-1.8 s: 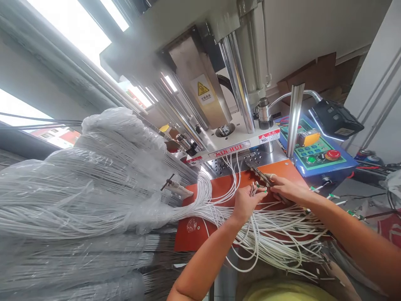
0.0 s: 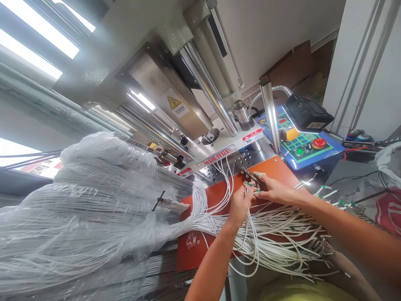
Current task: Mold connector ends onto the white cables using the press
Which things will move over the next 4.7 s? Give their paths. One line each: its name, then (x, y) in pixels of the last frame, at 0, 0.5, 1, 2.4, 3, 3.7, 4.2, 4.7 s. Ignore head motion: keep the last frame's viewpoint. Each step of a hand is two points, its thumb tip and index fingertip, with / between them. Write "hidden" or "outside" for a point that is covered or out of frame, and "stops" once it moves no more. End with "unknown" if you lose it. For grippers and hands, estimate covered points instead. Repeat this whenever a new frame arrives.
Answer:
bunch of white cables with connectors: (251, 222) (246, 217) (247, 217) (249, 217) (248, 214) stops
left hand: (254, 189)/(256, 185) (246, 185)/(245, 185) (247, 183)/(247, 184) (250, 184)/(250, 183) (242, 181)/(244, 181) (244, 182)/(248, 181) (245, 181)/(248, 180) (236, 184)/(235, 178)
right hand: (256, 193)/(250, 179) (255, 193)/(254, 184) (255, 194)/(251, 179) (254, 192)/(252, 181) (255, 193)/(250, 175) (254, 191)/(256, 185) (255, 192)/(251, 180) (255, 193)/(251, 181)

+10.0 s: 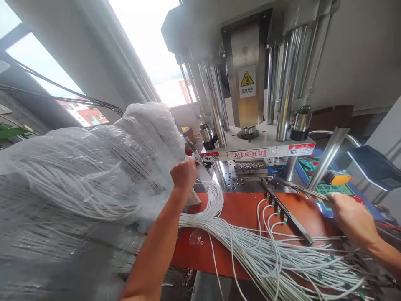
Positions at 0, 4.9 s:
metal connector holder bar: (305, 191) (293, 197)
bunch of white cables with connectors: (266, 221) (257, 195)
left hand: (204, 163)/(202, 167) (242, 170)/(243, 164)
right hand: (329, 200)/(328, 203) (271, 169)/(260, 162)

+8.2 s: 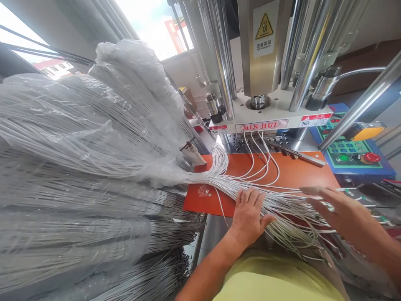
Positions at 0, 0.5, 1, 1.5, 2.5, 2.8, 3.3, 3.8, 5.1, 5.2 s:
bunch of white cables with connectors: hidden hidden hidden hidden (260, 178) (268, 176) (284, 190) (295, 191) (282, 195) (279, 195)
left hand: (276, 218)/(267, 195) (269, 214)/(264, 198) (269, 217)/(265, 204) (269, 216)/(266, 202) (267, 216)/(264, 202) (272, 185)/(273, 173) (280, 203)/(277, 202) (310, 189)/(308, 194) (308, 173)/(299, 176) (297, 170)/(290, 172)
right hand: (313, 202)/(304, 192) (277, 188)/(268, 182) (275, 189)/(263, 176) (277, 187)/(263, 174) (278, 184)/(269, 172) (280, 181)/(268, 166) (304, 179)/(306, 183) unknown

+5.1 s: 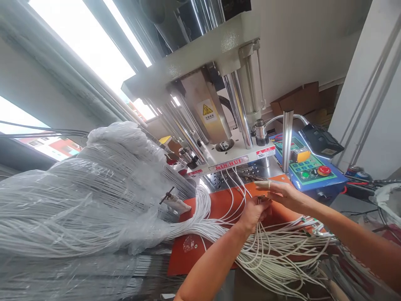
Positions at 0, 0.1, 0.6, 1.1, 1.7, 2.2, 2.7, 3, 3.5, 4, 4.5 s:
metal connector holder bar: (257, 180) (263, 179) (260, 186) stops
bunch of white cables with connectors: (259, 227) (258, 228) (255, 235) (256, 232) (256, 232) (257, 233) (253, 224) (253, 225) (253, 227) (255, 224) (255, 223)
left hand: (272, 200)/(270, 204) (266, 199)/(262, 201) (263, 200)/(262, 199) (264, 201)/(263, 203) (264, 202)/(262, 204) (263, 201)/(262, 202) (254, 188)/(256, 191) (257, 197)/(257, 201) (258, 197)/(257, 200) (252, 189)/(254, 192) (255, 191)/(254, 194)
right hand: (269, 192)/(258, 183) (272, 187)/(263, 176) (271, 197)/(269, 195) (268, 202)/(265, 198) (267, 201)/(268, 199) (266, 200)/(266, 198) (262, 202)/(257, 190) (262, 202)/(257, 190) (263, 201)/(259, 193) stops

